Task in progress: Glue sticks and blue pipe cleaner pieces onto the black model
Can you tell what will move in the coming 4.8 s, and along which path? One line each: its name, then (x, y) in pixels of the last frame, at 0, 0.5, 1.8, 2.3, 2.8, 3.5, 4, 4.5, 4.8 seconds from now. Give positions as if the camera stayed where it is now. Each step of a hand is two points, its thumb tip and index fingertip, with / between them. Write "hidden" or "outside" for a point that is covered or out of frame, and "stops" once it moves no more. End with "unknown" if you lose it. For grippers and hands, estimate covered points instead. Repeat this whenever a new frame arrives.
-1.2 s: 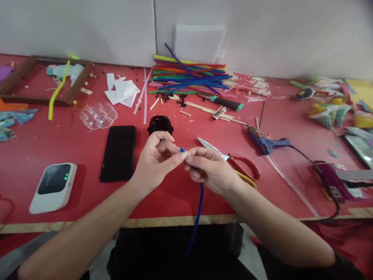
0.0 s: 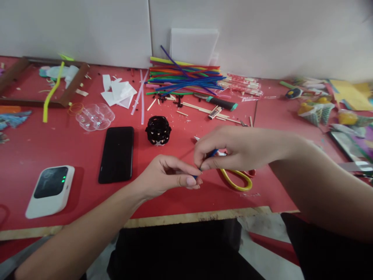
long blue pipe cleaner: (213, 152) (212, 155) (208, 156) (205, 159) (205, 161) (199, 141) (198, 140) (202, 136) (205, 140)
scissors with yellow and red handles: (230, 172) (230, 172) (230, 172) (230, 172) (230, 172) (224, 161) (246, 190) (241, 194) (240, 196)
left hand: (198, 182)/(197, 174) (199, 187)/(198, 178) (199, 173)/(191, 170) (199, 180)/(193, 170) (201, 184)/(193, 173) (195, 170)/(181, 163) (191, 166)/(176, 161) stops
right hand: (204, 167)/(202, 174) (204, 171)/(202, 179) (203, 167)/(198, 178) (202, 168)/(201, 179) (200, 171)/(198, 181) (240, 175)/(232, 161) (240, 205)/(251, 211) (232, 205)/(244, 212) (231, 209)/(241, 215)

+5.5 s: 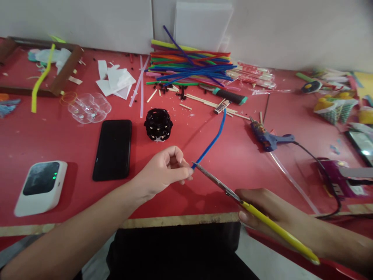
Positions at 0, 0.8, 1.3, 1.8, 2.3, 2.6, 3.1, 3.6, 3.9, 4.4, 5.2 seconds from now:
long blue pipe cleaner: (214, 140) (210, 140) (212, 127) (212, 127) (214, 132) (218, 99) (197, 104) (190, 121) (175, 122) (168, 121) (209, 115)
scissors with yellow and red handles: (246, 205) (241, 202) (247, 194) (236, 199) stops
short blue pipe cleaner pieces: hidden hidden (192, 163) (187, 152) (190, 158) (192, 167) (191, 161) (192, 162) (194, 164) hidden hidden
left hand: (194, 170)/(179, 164) (193, 173)/(179, 165) (193, 167)/(176, 162) (192, 157)/(174, 154) (196, 161)/(177, 157) (198, 162)/(178, 158) (197, 165)/(176, 160) (199, 167)/(177, 162) (199, 167)/(179, 163) (200, 173)/(189, 165) (204, 181)/(184, 165)
right hand: (235, 215)/(249, 220) (226, 212)/(247, 215) (232, 201)/(253, 204) unknown

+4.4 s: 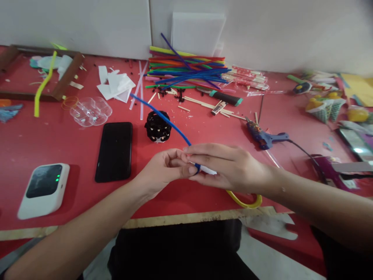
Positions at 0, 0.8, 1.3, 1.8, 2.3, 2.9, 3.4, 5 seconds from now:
long blue pipe cleaner: (168, 122) (207, 115) (195, 113) (189, 119) (189, 111) (191, 114) (181, 116) (232, 90)
scissors with yellow and red handles: (235, 196) (235, 196) (235, 196) (235, 196) (235, 196) (235, 196) (235, 196) (229, 178)
left hand: (199, 171)/(189, 163) (204, 178)/(184, 164) (207, 179)/(187, 164) (209, 169)/(185, 159) (208, 168)/(184, 160) (206, 176)/(189, 163) (209, 178)/(199, 173) (191, 160)/(191, 163)
right hand: (194, 176)/(186, 163) (205, 168)/(198, 170) (205, 167)/(198, 171) (201, 174)/(196, 162) (202, 172)/(196, 164) (203, 177)/(199, 168) (201, 177)/(198, 171) (250, 192)/(239, 181)

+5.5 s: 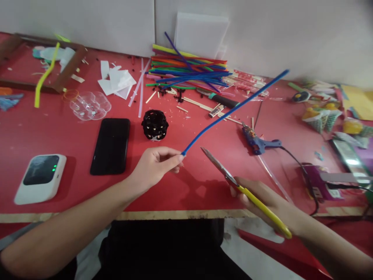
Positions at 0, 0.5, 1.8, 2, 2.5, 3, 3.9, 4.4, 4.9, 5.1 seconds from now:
long blue pipe cleaner: (233, 109) (225, 122) (196, 135) (198, 136) (204, 130) (204, 130) (197, 127) (195, 128) (194, 127) (193, 123)
scissors with yellow and red handles: (241, 189) (228, 190) (225, 195) (226, 195) (229, 186) (224, 187) stops
short blue pipe cleaner pieces: (183, 154) (186, 157) (183, 161) (183, 162) (174, 146) (176, 150) (182, 152) stops
left hand: (184, 159)/(184, 159) (185, 160)/(186, 160) (182, 165)/(181, 166) (181, 165)/(180, 167) (177, 149)/(174, 152) (184, 154)/(179, 157) (189, 154)/(184, 159) (190, 155)/(186, 160) (188, 157)/(184, 159) (189, 158)/(185, 160)
right hand: (234, 196)/(239, 197) (221, 197)/(235, 204) (213, 205)/(232, 213) (213, 206)/(233, 214) (227, 190)/(233, 186) unknown

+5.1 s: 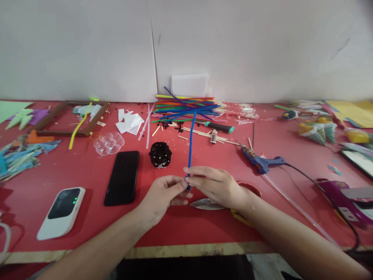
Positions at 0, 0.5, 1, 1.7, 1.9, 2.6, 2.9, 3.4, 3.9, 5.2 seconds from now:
long blue pipe cleaner: (191, 150) (191, 153) (185, 154) (181, 155) (187, 155) (191, 146) (194, 143) (190, 152) (190, 155) (204, 172)
scissors with yellow and red handles: (221, 207) (221, 207) (221, 207) (221, 207) (221, 207) (221, 207) (221, 207) (221, 207) hidden (235, 225)
short blue pipe cleaner pieces: (186, 179) (188, 182) (189, 188) (186, 180) (188, 184) (187, 183) (186, 182) (185, 180) (184, 179) (191, 192)
left hand: (191, 182)/(189, 184) (191, 183)/(190, 187) (190, 183)/(187, 188) (190, 182)/(188, 188) (192, 185)/(189, 192) (191, 186)/(191, 190) (193, 189)/(193, 194) (188, 184)/(187, 190) (188, 181)/(185, 188) (195, 197)/(193, 197)
right hand: (196, 184)/(187, 181) (193, 191)/(187, 180) (190, 191)/(185, 182) (188, 199)/(186, 174) (189, 191)/(186, 179) (193, 181)/(195, 168) (190, 187)/(190, 184) (223, 189)/(221, 191) unknown

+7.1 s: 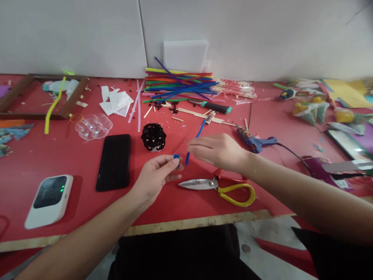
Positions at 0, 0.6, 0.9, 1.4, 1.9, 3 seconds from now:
long blue pipe cleaner: (198, 135) (194, 125) (186, 128) (177, 125) (171, 123) (170, 128)
short blue pipe cleaner pieces: (177, 158) (182, 164) (180, 163) (179, 162) (178, 163) (182, 167)
left hand: (182, 160)/(180, 161) (188, 166)/(186, 170) (187, 165)/(185, 169) (185, 163)/(186, 165) (186, 164)/(186, 168) (188, 169)/(190, 171)
right hand: (197, 150)/(190, 152) (196, 156)/(188, 159) (191, 163)/(181, 160) (185, 172)/(177, 162) (183, 171)/(174, 163) (187, 176)/(174, 164)

